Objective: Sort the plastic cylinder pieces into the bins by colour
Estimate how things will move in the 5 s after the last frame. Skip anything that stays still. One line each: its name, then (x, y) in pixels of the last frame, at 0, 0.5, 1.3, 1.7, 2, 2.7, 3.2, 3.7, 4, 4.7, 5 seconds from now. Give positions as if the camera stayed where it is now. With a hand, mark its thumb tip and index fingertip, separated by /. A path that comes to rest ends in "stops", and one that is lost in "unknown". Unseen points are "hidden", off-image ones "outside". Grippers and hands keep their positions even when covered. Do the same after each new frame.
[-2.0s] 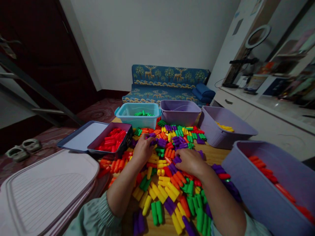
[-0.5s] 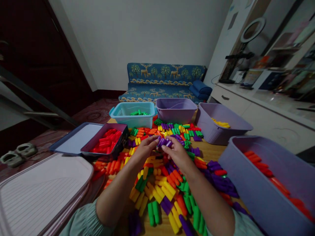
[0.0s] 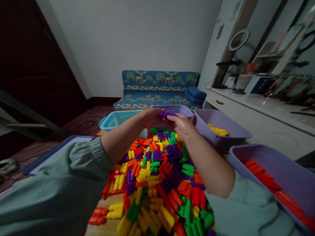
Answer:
bunch of orange cylinder pieces: hidden hidden hidden hidden hidden hidden (164, 167) (164, 163) (156, 153) stops
left hand: (164, 112)/(168, 112) (164, 139)/(165, 136) (157, 165)/(162, 154) (155, 165)/(159, 156) (153, 164)/(158, 155) (142, 152)/(147, 149) (131, 174)/(141, 160) (135, 167)/(140, 159) (150, 154)/(148, 149) (141, 147)/(153, 145) (140, 146)/(152, 144)
right hand: (167, 117)/(167, 116) (172, 135)/(173, 131) (170, 180)/(170, 168) (165, 171)/(166, 161) (165, 171)/(160, 153) (169, 171)/(157, 153) (169, 170)/(161, 160) (169, 169)/(161, 159) (161, 162)/(159, 150) (166, 154)/(164, 142) (170, 152)/(173, 138)

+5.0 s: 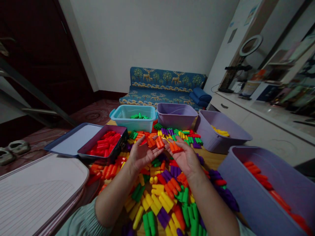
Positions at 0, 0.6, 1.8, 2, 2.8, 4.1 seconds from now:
bunch of orange cylinder pieces: (162, 144) (162, 142) (161, 143) (161, 143) (162, 145) (157, 149)
left hand: (147, 136)/(158, 136) (148, 137)/(158, 136) (149, 139)/(156, 135) (149, 140)/(156, 135) (153, 140)/(159, 136) (152, 140)/(159, 138)
right hand: (175, 143)/(177, 133) (172, 144)/(176, 132) (168, 144)/(169, 140) (167, 144)/(168, 140) (165, 146)/(164, 144) (158, 151)/(160, 148)

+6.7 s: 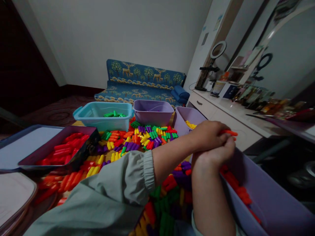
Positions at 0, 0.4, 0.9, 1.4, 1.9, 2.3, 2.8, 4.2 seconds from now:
bunch of orange cylinder pieces: (229, 134) (214, 115) (217, 159) hidden hidden hidden hidden hidden
bunch of green cylinder pieces: hidden hidden hidden hidden (163, 156) (156, 157) (155, 155) (129, 156)
left hand: (228, 136)/(232, 135) (213, 118)/(219, 112) (227, 146)/(227, 146) (139, 140)/(141, 134) (124, 154)/(128, 148) (133, 168)/(136, 154) (125, 158)/(130, 157) (122, 157)/(125, 144)
right hand: (206, 122)/(197, 120) (213, 114)/(209, 111) (214, 140)/(215, 143) (148, 141)/(149, 139) unknown

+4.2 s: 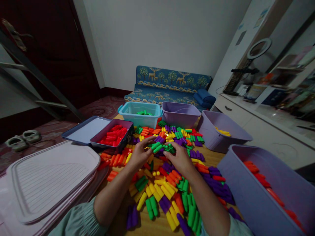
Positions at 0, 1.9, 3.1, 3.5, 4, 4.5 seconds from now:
bunch of green cylinder pieces: (163, 148) (181, 103) (180, 111) stops
bunch of purple cylinder pieces: hidden hidden (170, 131) (173, 151) (170, 157) (170, 157)
left hand: (155, 148)/(157, 139) (179, 87)/(179, 92) (168, 140)/(170, 128) (161, 153)/(167, 141) (160, 145)/(161, 140) (157, 143)/(159, 137)
right hand: (165, 152)/(164, 145) (182, 100)/(184, 98) (169, 138)/(167, 128) (179, 154)/(173, 148) (178, 158)/(179, 149) (171, 160)/(170, 151)

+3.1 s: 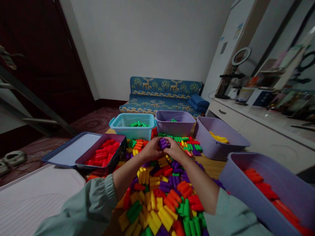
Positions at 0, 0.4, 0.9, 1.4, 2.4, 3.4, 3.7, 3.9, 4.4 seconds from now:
bunch of purple cylinder pieces: (164, 144) (168, 167) (165, 175) (165, 175) hidden hidden hidden hidden hidden
bunch of yellow cylinder pieces: hidden hidden (160, 158) (160, 158) (160, 158) (158, 173) (158, 162) (158, 157) (163, 158)
left hand: (164, 152)/(164, 139) (156, 169)/(163, 154) (155, 159)/(156, 154) (151, 158)/(153, 151) (150, 157)/(154, 152) (151, 185)/(159, 173) (151, 167)/(156, 161) (154, 157)/(154, 151) (160, 158)/(159, 149)
right hand: (165, 150)/(161, 139) (176, 169)/(169, 162) (176, 174)/(176, 162) (167, 177)/(166, 165) (159, 174)/(159, 152) (165, 173)/(159, 167) (162, 162)/(161, 160) (166, 154)/(162, 158) (162, 158)/(163, 153)

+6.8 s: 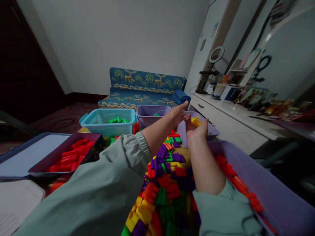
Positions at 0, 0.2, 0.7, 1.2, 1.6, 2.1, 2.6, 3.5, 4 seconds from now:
bunch of yellow cylinder pieces: (195, 121) (196, 131) stops
bunch of purple cylinder pieces: hidden hidden hidden hidden hidden (149, 169) (148, 169) (141, 147) (138, 149)
left hand: (187, 104)/(187, 108) (171, 120)/(170, 120) (136, 153)/(139, 149) (134, 156)/(138, 152) (141, 163)/(144, 158) (137, 183)/(143, 172) (136, 168)/(139, 163) (137, 152)/(138, 147) (133, 147)/(136, 146)
right hand: (204, 118)/(196, 116) (197, 123)/(189, 122) (163, 157)/(156, 147) (157, 159)/(153, 149) (154, 155)/(154, 152) (160, 148)/(161, 155) (152, 169)/(157, 171) (146, 146)/(147, 148) (142, 149)/(142, 147)

